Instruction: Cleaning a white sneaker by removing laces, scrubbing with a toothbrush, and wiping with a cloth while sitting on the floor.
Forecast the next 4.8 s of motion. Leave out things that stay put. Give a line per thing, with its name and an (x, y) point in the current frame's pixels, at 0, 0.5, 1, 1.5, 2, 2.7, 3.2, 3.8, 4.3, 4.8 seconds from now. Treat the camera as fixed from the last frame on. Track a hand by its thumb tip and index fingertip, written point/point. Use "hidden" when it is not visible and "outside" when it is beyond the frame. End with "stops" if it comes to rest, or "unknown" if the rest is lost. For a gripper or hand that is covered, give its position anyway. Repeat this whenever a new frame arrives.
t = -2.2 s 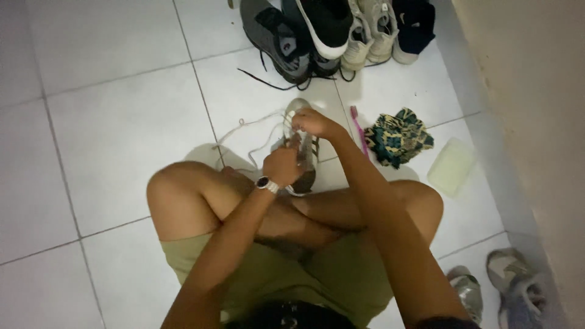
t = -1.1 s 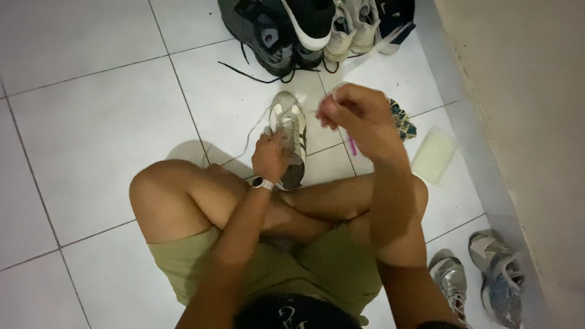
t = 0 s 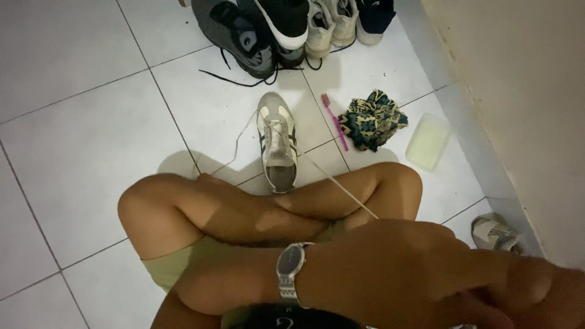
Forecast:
white and grey sneaker with dark stripes: (277, 142) (277, 142) (273, 129) (273, 129) (274, 128) (273, 131) (274, 128) (279, 133) (288, 138) (291, 136)
white shoelace: (329, 177) (284, 132) (274, 132) (276, 129) (276, 128) (276, 131) (275, 129) (303, 120) (323, 135) (292, 127)
left hand: outside/(517, 298) (277, 129)/(278, 121) (273, 127)/(272, 126) (272, 127)/(277, 125) (277, 128)/(275, 129) (275, 130)/(272, 133) (274, 130)/(271, 122) (271, 147)/(254, 119) (270, 149)/(266, 130) (273, 137)/(266, 130)
right hand: outside/(534, 327) (323, 115)/(324, 111) (281, 129)/(286, 127) (286, 129)/(285, 129) (284, 130)/(284, 127) (282, 127)/(283, 128) (296, 121)/(291, 121) (405, 110)/(401, 110) (508, 184)/(504, 170) (375, 102)/(367, 108)

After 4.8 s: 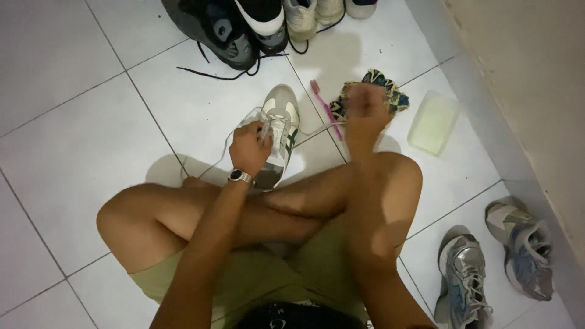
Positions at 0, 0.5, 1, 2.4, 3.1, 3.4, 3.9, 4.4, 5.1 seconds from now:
white shoelace: (279, 126) (266, 119) (266, 121) (266, 125) (262, 123) (256, 122) (219, 129) (228, 146) (258, 123)
left hand: (267, 132)/(260, 125) (257, 123)/(259, 122) (257, 126)/(257, 124) (261, 124)/(261, 136) (257, 127)/(256, 125) (237, 121)/(242, 121) (92, 147)/(92, 140) (150, 168)/(154, 164) (249, 109)/(245, 117)
right hand: (371, 91)/(362, 98) (266, 123)/(268, 123) (268, 128)/(271, 130) (266, 124)/(267, 126) (261, 125)/(262, 128) (258, 128)/(263, 125) (261, 133)/(276, 117) (260, 135)/(274, 117) (271, 135)/(284, 111)

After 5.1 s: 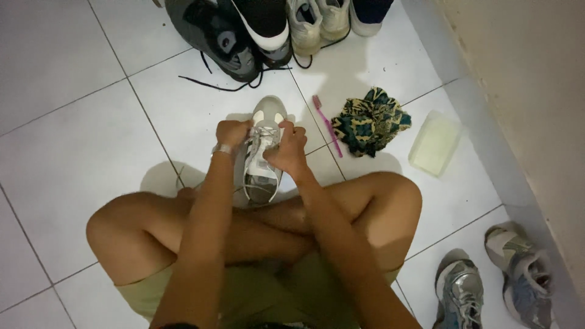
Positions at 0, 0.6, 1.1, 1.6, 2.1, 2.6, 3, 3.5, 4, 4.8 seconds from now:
white shoelace: (256, 137) (243, 128) (230, 132) (269, 136) stops
left hand: (247, 123)/(243, 130) (179, 76)/(175, 73) (92, 58)/(110, 37) (267, 139)/(272, 144) (269, 140)/(272, 137) (270, 144)/(270, 142) (273, 146)/(273, 145) (272, 147)/(269, 150) (273, 149)/(270, 144) (273, 146)/(274, 140)
right hand: (268, 151)/(282, 127) (273, 150)/(284, 131) (281, 140)/(280, 137) (286, 141)/(286, 137) (284, 143)/(285, 137) (284, 142)/(283, 138) (284, 143)/(283, 138) (282, 143)/(281, 139) (279, 145)/(281, 146) (283, 139)/(282, 134)

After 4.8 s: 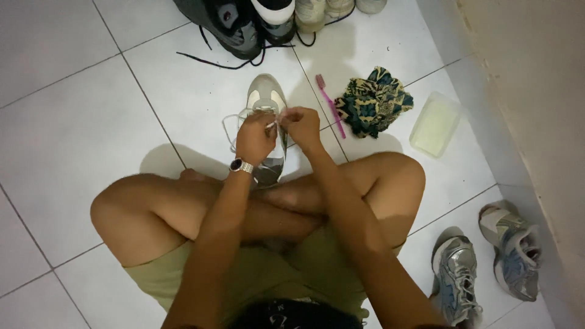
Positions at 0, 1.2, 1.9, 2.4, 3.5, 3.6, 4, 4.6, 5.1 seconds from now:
white shoelace: (271, 121) (272, 118) (256, 122) (258, 120) (259, 120) (259, 121) (257, 123) (240, 123) (246, 128)
left hand: (273, 127)/(274, 120) (253, 125)/(255, 125) (247, 127)/(250, 128) (249, 125)/(247, 127) (254, 121)/(253, 121) (256, 123)/(253, 121) (254, 126)/(254, 122) (166, 116)/(164, 116) (143, 156)/(138, 151)
right hand: (283, 121)/(282, 115) (289, 104)/(295, 94) (260, 125)/(264, 120) (264, 126)/(264, 121) (265, 122)/(266, 113) (265, 121)/(269, 109) (261, 126)/(268, 112) (280, 132)/(290, 104) (282, 132)/(289, 123)

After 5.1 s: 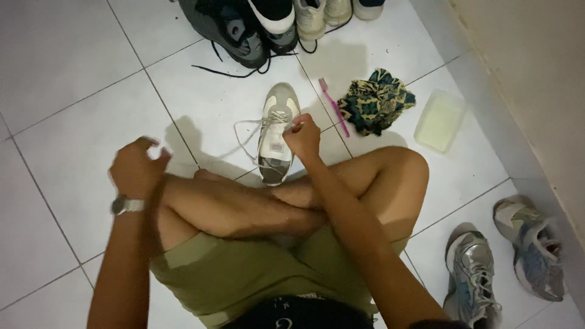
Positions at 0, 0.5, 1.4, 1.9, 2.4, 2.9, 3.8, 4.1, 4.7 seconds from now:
white shoelace: (254, 128) (267, 118) (258, 105) (277, 113) (278, 117) (275, 119) (273, 115) (274, 117) (280, 118)
left hand: (162, 154)/(158, 150) (256, 117)/(248, 121) (112, 29)/(131, 6) (272, 114)/(279, 110) (274, 123)/(275, 121) (283, 137)/(284, 131) (278, 124)/(279, 124) (279, 125)/(277, 125) (274, 134)/(271, 107)
right hand: (289, 132)/(295, 124) (291, 126)/(292, 122) (291, 123)/(292, 119) (290, 125)/(289, 120) (290, 126)/(289, 121) (291, 127)/(289, 123) (287, 126)/(286, 122) (289, 126)/(285, 123) (297, 118)/(295, 115)

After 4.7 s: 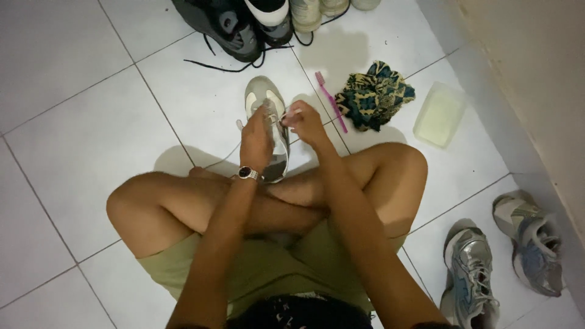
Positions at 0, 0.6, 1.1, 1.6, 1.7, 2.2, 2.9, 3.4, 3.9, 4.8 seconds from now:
white shoelace: (274, 115) (310, 113) (275, 113) (273, 118) (273, 118) (271, 115) (268, 118) (263, 120) (234, 125) (265, 114)
left hand: (267, 132)/(263, 104) (251, 134)/(238, 125) (254, 129)/(256, 126) (253, 129)/(254, 127) (253, 127)/(255, 126) (246, 123)/(254, 127) (256, 128)/(261, 129) (254, 125)/(246, 115) (146, 118)/(116, 120) (252, 114)/(254, 114)
right hand: (292, 114)/(289, 112) (444, 89)/(452, 94) (292, 107)/(288, 108) (265, 127)/(266, 128) (265, 127)/(267, 129) (261, 127)/(264, 124) (262, 125)/(264, 125) (265, 131)/(260, 119) (285, 129)/(290, 99) (283, 123)/(285, 108)

